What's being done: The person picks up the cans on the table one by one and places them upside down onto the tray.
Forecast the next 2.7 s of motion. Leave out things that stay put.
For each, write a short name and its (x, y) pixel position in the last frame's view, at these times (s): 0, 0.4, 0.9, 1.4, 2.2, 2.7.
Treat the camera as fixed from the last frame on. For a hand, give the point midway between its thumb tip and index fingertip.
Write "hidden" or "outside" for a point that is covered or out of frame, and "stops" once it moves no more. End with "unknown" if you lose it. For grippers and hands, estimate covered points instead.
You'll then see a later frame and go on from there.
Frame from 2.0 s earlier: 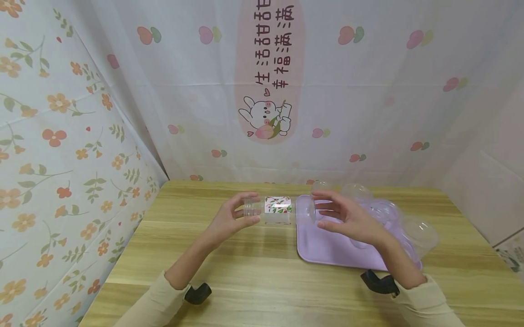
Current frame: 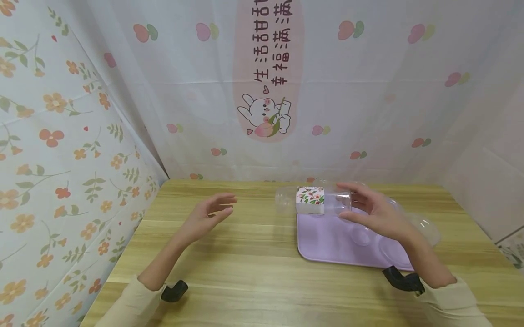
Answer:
clear plastic can with floral label: (313, 201) (318, 201) (327, 203) (337, 209) (338, 217) (329, 221)
left hand: (236, 205) (234, 206) (229, 206) (221, 214) (220, 220) (224, 219)
right hand: (343, 202) (347, 201) (355, 201) (359, 201) (344, 206) (330, 206)

